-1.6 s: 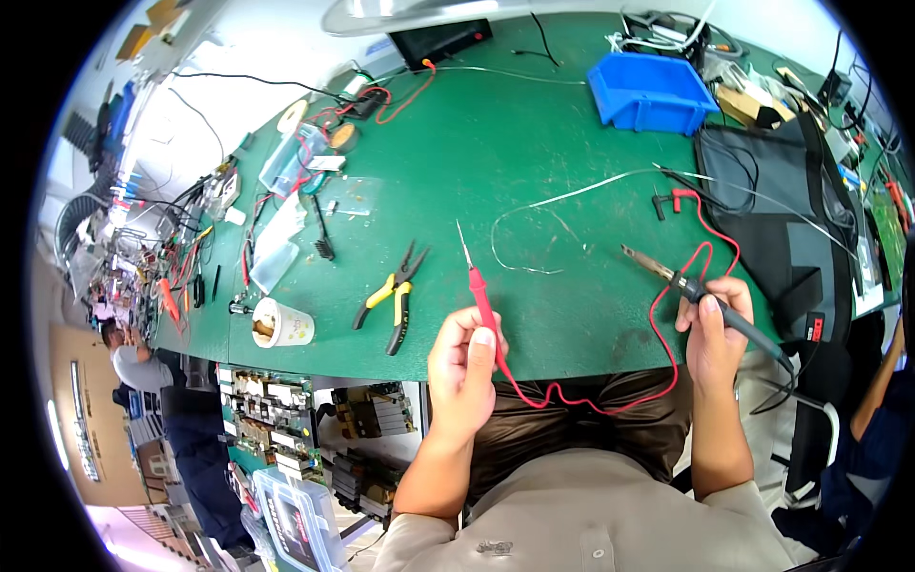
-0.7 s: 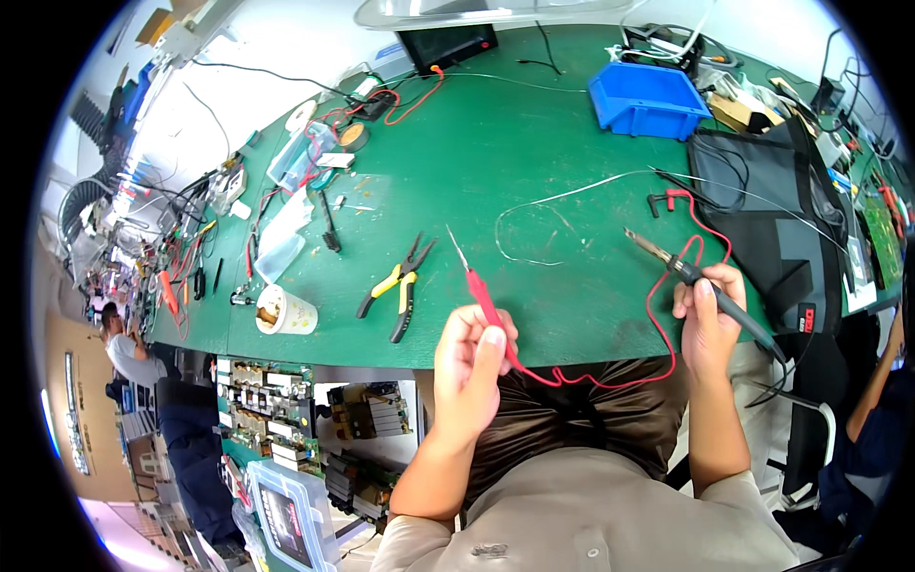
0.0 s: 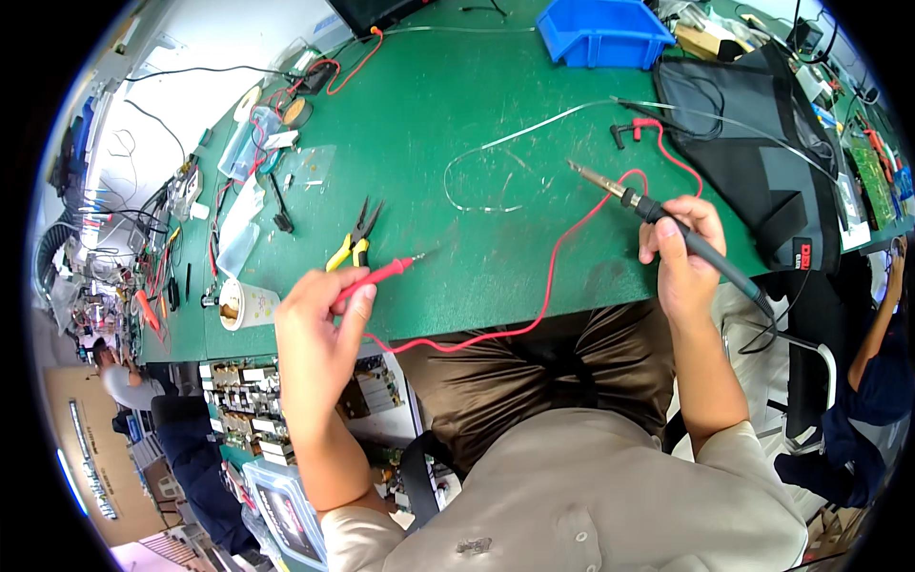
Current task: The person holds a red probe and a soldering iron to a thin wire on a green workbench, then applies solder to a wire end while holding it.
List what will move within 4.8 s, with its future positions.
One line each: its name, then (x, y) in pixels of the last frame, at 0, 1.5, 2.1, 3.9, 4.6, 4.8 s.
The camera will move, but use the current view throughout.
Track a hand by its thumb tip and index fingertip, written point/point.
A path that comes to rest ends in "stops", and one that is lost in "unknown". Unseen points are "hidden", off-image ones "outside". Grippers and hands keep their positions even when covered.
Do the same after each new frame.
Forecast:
red test probe with lead: (375, 277) (393, 264) (379, 259) (369, 260) (403, 281) (403, 284)
left hand: (366, 291)/(358, 274) (381, 264)/(378, 253) (364, 258)/(359, 250) (353, 275)/(354, 268) (379, 299)/(413, 296) (382, 304)/(416, 302)

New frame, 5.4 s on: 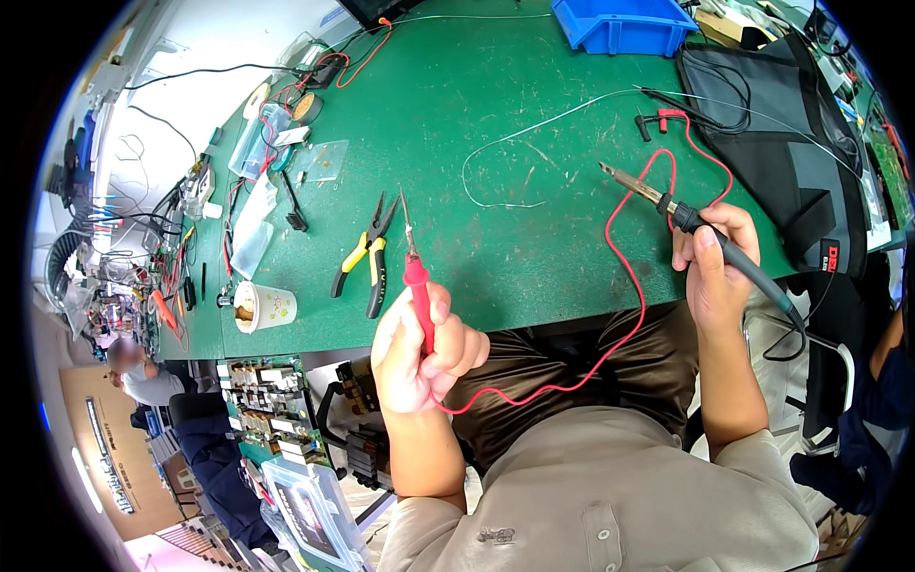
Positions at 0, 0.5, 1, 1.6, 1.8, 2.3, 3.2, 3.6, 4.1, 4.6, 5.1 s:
red test probe with lead: (419, 293) (468, 268) (494, 268) (492, 266) (494, 269) (499, 272) (497, 270) (495, 270) (496, 270) (495, 270) (488, 262)
soldering iron: (698, 226) (701, 229) (683, 233) (642, 235) (632, 235) (636, 242) (637, 244) (635, 244) (633, 243) (636, 241) (650, 232)
left hand: (402, 311)/(433, 318) (452, 289)/(454, 283) (478, 289)/(475, 278) (476, 291)/(475, 272) (478, 297)/(478, 275) (485, 299)/(480, 281) (483, 296)/(478, 279) (482, 296)/(477, 276) (485, 295)/(479, 276) (483, 296)/(478, 275) (475, 292)/(472, 265)
right hand: (702, 230)/(705, 212) (710, 229)/(710, 220) (683, 225)/(687, 223) (629, 231)/(638, 223) (620, 231)/(630, 225) (624, 238)/(637, 233) (624, 239)/(638, 236) (622, 239)/(635, 234) (617, 239)/(633, 235) (624, 235)/(635, 234) (645, 226)/(652, 222)

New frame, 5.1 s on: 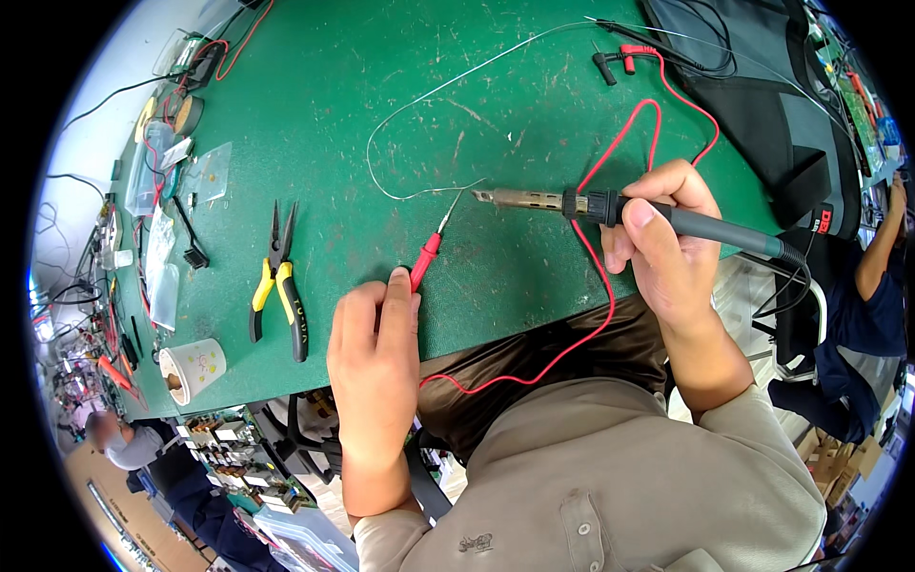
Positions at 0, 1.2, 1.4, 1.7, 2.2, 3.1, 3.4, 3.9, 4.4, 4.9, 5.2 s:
red test probe with lead: (420, 266) (443, 291) (443, 291) (442, 290) (439, 287) (438, 285) (439, 288) (442, 290) stops
soldering iron: (635, 212) (630, 236) (630, 237) (628, 236) (628, 235) (621, 238) (625, 234) (629, 235) stops
left hand: (412, 305)/(402, 276) (427, 323)/(419, 311) (428, 323)/(418, 310) (428, 322)/(418, 311) (424, 319)/(415, 305) (423, 318)/(413, 303) (424, 320)/(417, 306) (428, 320)/(417, 309) stops
right hand: (627, 204)/(636, 197) (610, 227)/(631, 228) (608, 228)/(629, 229) (608, 226)/(629, 229) (607, 228)/(629, 231) (595, 231)/(619, 234) (602, 224)/(624, 228) (607, 223)/(628, 227) (611, 230)/(634, 234) stops

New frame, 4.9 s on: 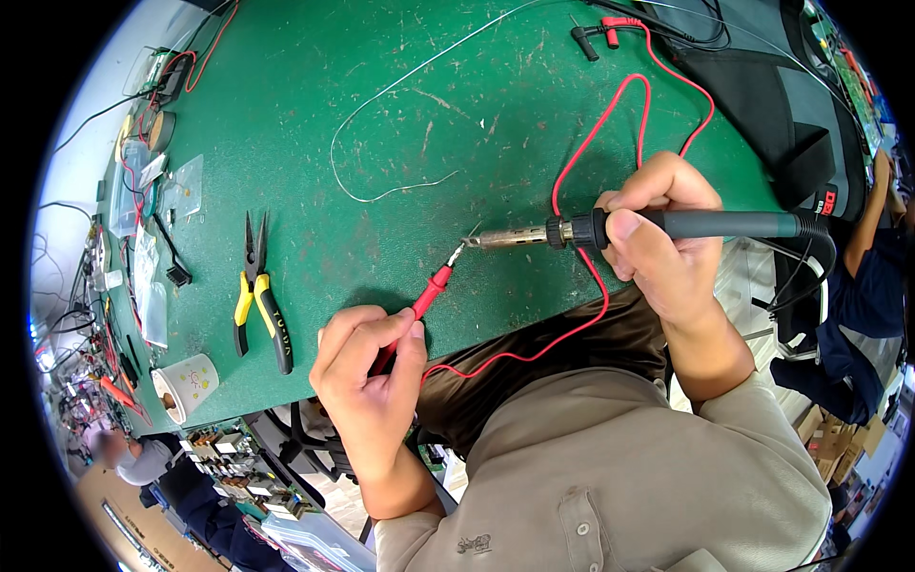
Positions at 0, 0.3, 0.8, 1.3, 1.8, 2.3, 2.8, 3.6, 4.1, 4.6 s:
red test probe with lead: (427, 297) (427, 296) (425, 293) (422, 292) (412, 288) (408, 285) (410, 286) (418, 291) stops
soldering iron: (629, 226) (623, 228) (623, 229) (620, 224) (616, 225) (608, 220) (612, 219) (614, 224) stops
left hand: (409, 328)/(402, 320) (408, 326)/(401, 319) (407, 328)/(399, 315) (402, 327)/(395, 311) (396, 319)/(389, 302) (389, 319)/(386, 297) (390, 318)/(387, 302) (405, 327)/(396, 310) stops
right hand: (607, 217)/(631, 218) (599, 220)/(626, 223) (597, 219)/(623, 222) (596, 216)/(622, 220) (588, 216)/(613, 219) (580, 220)/(600, 220) (587, 211)/(611, 214) (587, 216)/(612, 220) (592, 218)/(618, 222) (595, 219)/(619, 222)

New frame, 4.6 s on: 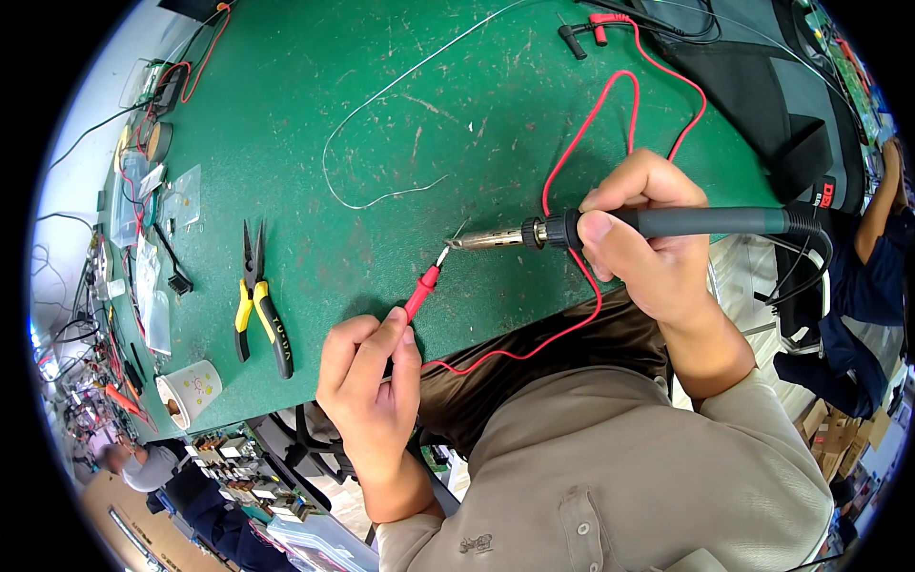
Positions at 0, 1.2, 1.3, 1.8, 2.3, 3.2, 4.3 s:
red test probe with lead: (417, 297) (425, 304) (425, 305) (417, 297) (353, 311) (348, 316) (584, 196)
soldering iron: (608, 226) (625, 219) (624, 221) (635, 205) (645, 186) (639, 187) (759, 105)
left hand: (403, 336)/(396, 316) (406, 341)/(404, 326) (406, 341)/(404, 327) (404, 331)/(393, 313) (368, 333)/(360, 318) (365, 336)/(359, 320) (618, 241)/(593, 180)
right hand: (583, 219)/(609, 222) (610, 205)/(633, 213) (608, 207)/(628, 215) (642, 188)/(653, 190) (685, 176)/(675, 178) (678, 179)/(667, 179) (782, 125)/(757, 92)

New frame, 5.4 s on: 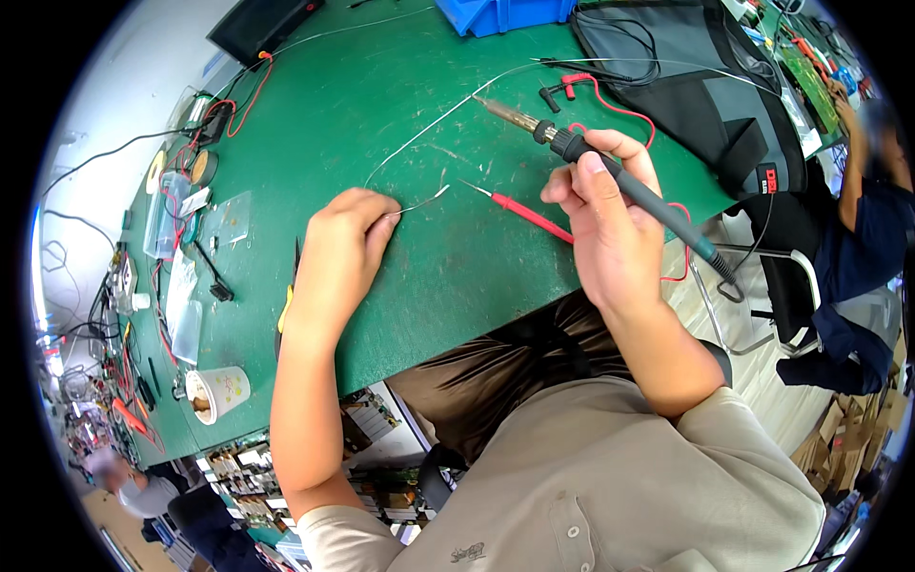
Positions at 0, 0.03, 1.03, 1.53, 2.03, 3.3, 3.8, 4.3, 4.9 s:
red test probe with lead: (526, 214) (526, 214) (519, 230) (512, 244) stops
soldering iron: (595, 160) (591, 159) (571, 209) (572, 217) (585, 210) (583, 226) stops
thin silver solder wire: (443, 116) (443, 116) (455, 124) (455, 131) (456, 120) (456, 121) (456, 122) (458, 120) hidden
left hand: (393, 222)/(393, 209) (391, 223)/(391, 211) (368, 247)/(369, 239) (374, 252)/(376, 245) (396, 240)/(396, 231) (398, 243)/(400, 233) (400, 241)/(401, 233) (409, 243)/(409, 230) unknown
right hand: (585, 161)/(586, 139) (583, 160)/(586, 137) (556, 206)/(561, 185) (566, 205)/(563, 205) (589, 191)/(589, 207) (585, 205)/(589, 225) stops

